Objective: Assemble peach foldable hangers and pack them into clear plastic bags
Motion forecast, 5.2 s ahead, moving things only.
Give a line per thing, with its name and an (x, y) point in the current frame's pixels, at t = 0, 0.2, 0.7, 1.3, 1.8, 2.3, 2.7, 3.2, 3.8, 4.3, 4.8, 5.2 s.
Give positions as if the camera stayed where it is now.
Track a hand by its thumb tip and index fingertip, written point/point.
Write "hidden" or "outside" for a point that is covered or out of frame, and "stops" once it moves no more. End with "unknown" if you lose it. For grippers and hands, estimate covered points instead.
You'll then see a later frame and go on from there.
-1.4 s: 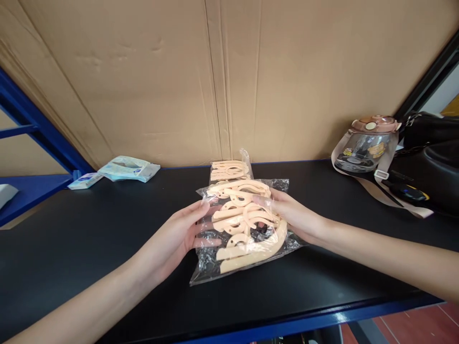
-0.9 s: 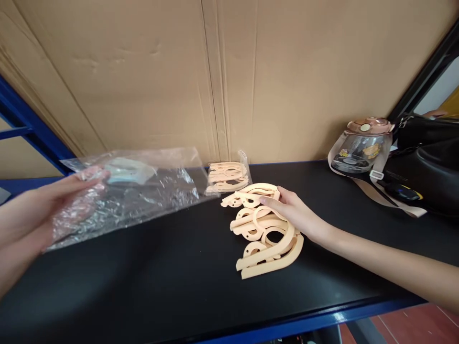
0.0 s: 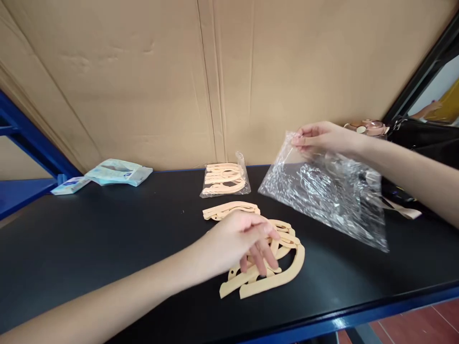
clear plastic bag: (326, 191) (327, 177) (301, 176) (301, 176) (301, 176) (301, 176) (301, 176) (301, 176) (301, 176) (301, 176) hidden hidden
clear plastic bag: (226, 178) (226, 178) (225, 178) (234, 178) (233, 196) (265, 204) (296, 212) (302, 184) (304, 170) stops
bunch of peach folded hangers: (224, 179) (224, 179) (225, 178) (232, 179) (238, 193) (252, 234) (257, 247) stops
peach foldable hanger: hidden hidden hidden hidden hidden hidden hidden (239, 189) (239, 189) (227, 195) (246, 148) (259, 146)
left hand: (272, 219)/(278, 237) (241, 193)/(243, 204) (217, 172)/(214, 170) (218, 163)/(219, 165) (207, 178)/(206, 169) unknown
right hand: (289, 145)/(294, 150) (290, 150)/(292, 153) (276, 153)/(269, 153) (248, 166)/(251, 179) (245, 177)/(238, 175) (252, 193)/(254, 192) (258, 145)/(258, 157) unknown

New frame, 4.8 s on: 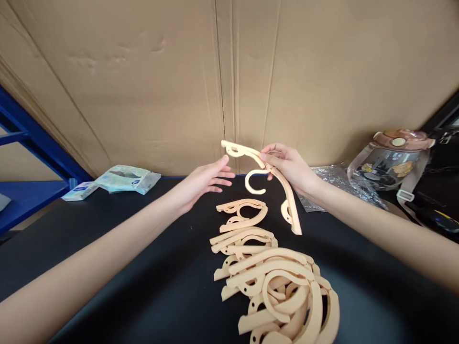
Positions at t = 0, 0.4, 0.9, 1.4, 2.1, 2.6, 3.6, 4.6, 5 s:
peach foldable hanger: (267, 167) (284, 166) (268, 165) (233, 150) (228, 162) (217, 172) hidden (251, 176) (254, 160)
peach hanger end piece: hidden (243, 182) (226, 182) hidden hidden hidden hidden hidden hidden
left hand: (227, 158)/(230, 168) (245, 161)/(237, 177) (229, 164)/(223, 179) (216, 156)/(221, 169) (226, 163)/(232, 164) (235, 164)/(238, 172) unknown
right hand: (256, 156)/(261, 155) (258, 155)/(252, 151) (249, 154)/(250, 161) (260, 112)/(265, 118) (267, 164)/(262, 160) (248, 166)/(242, 169) (261, 149)/(253, 140) (251, 172)/(253, 175) (255, 159)/(254, 161)

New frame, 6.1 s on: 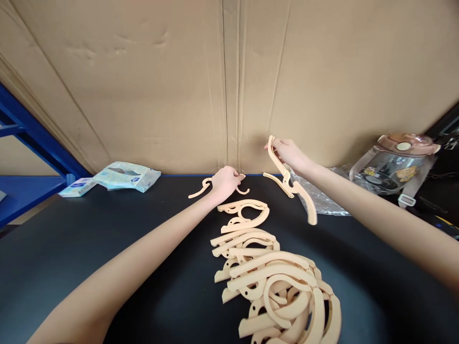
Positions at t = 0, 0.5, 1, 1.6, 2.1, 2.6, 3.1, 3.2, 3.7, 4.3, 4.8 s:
peach foldable hanger: (287, 177) (245, 155) (249, 167) (273, 176) (272, 182) (269, 184) stops
peach foldable hanger: (245, 210) (245, 210) (245, 210) (245, 210) (245, 210) (246, 208) (250, 208) (250, 199) (285, 185) (252, 153) (242, 162)
peach hanger arm piece: (278, 183) (278, 183) (278, 183) (278, 183) (274, 187) (267, 187) stops
peach hanger end piece: hidden hidden hidden hidden hidden hidden hidden hidden (234, 179) (201, 185) (201, 185)
left hand: (244, 174)/(240, 173) (244, 167)/(248, 170) (247, 165)/(248, 180) (212, 180)/(202, 181) (230, 200)/(225, 199) (230, 206)/(227, 208) (239, 203)/(236, 201) (241, 186)/(241, 188) (240, 155)/(240, 171) (212, 159)/(214, 166) (232, 168)/(232, 169)
right hand: (268, 143)/(266, 151) (271, 170)/(274, 161) (256, 168)/(249, 167) (260, 167)/(263, 171) (283, 189)/(274, 193) (264, 184)/(267, 180) (240, 195)/(244, 196) (240, 186)/(245, 186) (258, 163)/(250, 164) (281, 125)/(281, 129) (269, 165)/(273, 157)

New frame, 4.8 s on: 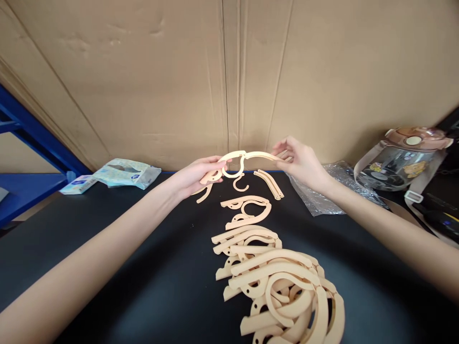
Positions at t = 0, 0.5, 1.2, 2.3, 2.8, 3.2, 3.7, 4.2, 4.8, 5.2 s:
peach foldable hanger: (242, 159) (243, 176) (235, 174) (256, 154) (259, 164) (303, 182) (251, 158) (253, 172) (285, 157) (284, 175)
peach hanger hook: hidden hidden hidden hidden hidden (249, 178) (234, 181) stops
peach hanger end piece: hidden hidden hidden hidden hidden hidden hidden (240, 190) (206, 178) (201, 183)
left hand: (232, 164)/(233, 165) (255, 188)/(256, 185) (238, 162)/(238, 171) (245, 150)/(248, 158) (252, 158)/(251, 175) (248, 167)/(250, 178) (247, 157)/(250, 170) (253, 166)/(252, 179) (220, 164)/(216, 173) (210, 174)/(203, 175)
right hand: (271, 161)/(275, 153) (271, 174)/(262, 174) (266, 173)/(268, 170) (258, 153)/(259, 164) (271, 162)/(263, 164) (276, 151)/(270, 158) (278, 151)/(279, 150) (257, 171)/(258, 175) (282, 149)/(284, 150) (291, 180)/(284, 181)

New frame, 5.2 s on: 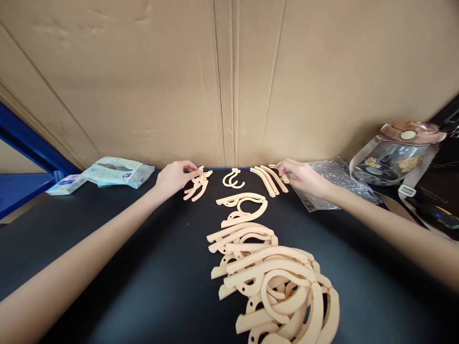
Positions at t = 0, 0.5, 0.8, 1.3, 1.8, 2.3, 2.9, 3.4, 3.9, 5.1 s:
peach foldable hanger: (280, 172) (277, 178) (275, 178) (271, 180) stops
peach foldable hanger: (245, 207) (244, 207) (250, 199) (295, 184) (331, 173) (254, 158) (240, 178) (234, 192) (235, 167) (258, 152)
peach hanger end piece: hidden hidden hidden (233, 175) (228, 176) (192, 189) stops
left hand: (204, 172)/(198, 173) (233, 203)/(228, 200) (238, 193)/(234, 195) (248, 140)/(248, 156) (238, 156)/(234, 169) (224, 145)/(225, 163) (254, 168)/(258, 175) (249, 182)/(246, 189) (236, 150)/(239, 162) (242, 145)/(236, 162)
right hand: (287, 176)/(280, 178) (283, 178)/(268, 177) (262, 179)/(253, 176) (261, 145)/(255, 144) (276, 135)/(266, 141) (288, 128)/(291, 125) (258, 166)/(252, 167) (258, 162)/(258, 174) (268, 173)/(272, 168) (259, 146)/(255, 147)

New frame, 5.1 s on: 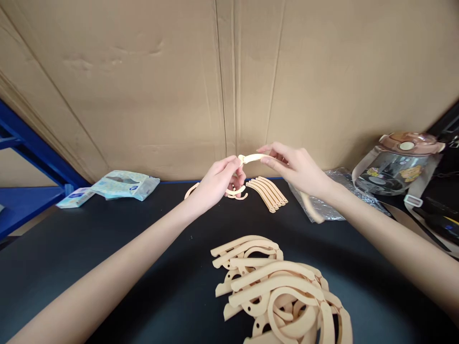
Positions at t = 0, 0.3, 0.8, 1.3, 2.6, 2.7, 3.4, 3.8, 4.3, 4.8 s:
peach foldable hanger: (262, 166) (277, 182) (313, 204) (305, 193) (257, 177) (270, 176) (281, 179) (279, 186) (278, 189) (273, 191)
peach hanger hook: hidden hidden (251, 187) (230, 194) stops
peach hanger end piece: hidden hidden hidden hidden hidden (260, 184) (200, 189) (201, 191) (203, 184) (203, 184)
left hand: (246, 159)/(241, 176) (252, 162)/(248, 183) (250, 175)/(247, 190) (234, 184)/(230, 187) (257, 179)/(257, 194) (259, 181)/(259, 196) (203, 179)/(199, 179) (210, 197)/(199, 179) (226, 210)/(224, 193) (222, 256)/(221, 252)
right hand: (262, 160)/(259, 160) (270, 164)/(268, 169) (269, 163)/(267, 176) (283, 150)/(278, 153) (263, 177)/(255, 177) (265, 170)/(257, 171) (290, 185)/(287, 185) (291, 195)/(288, 200) (290, 194)/(281, 198) (278, 208)/(269, 205)

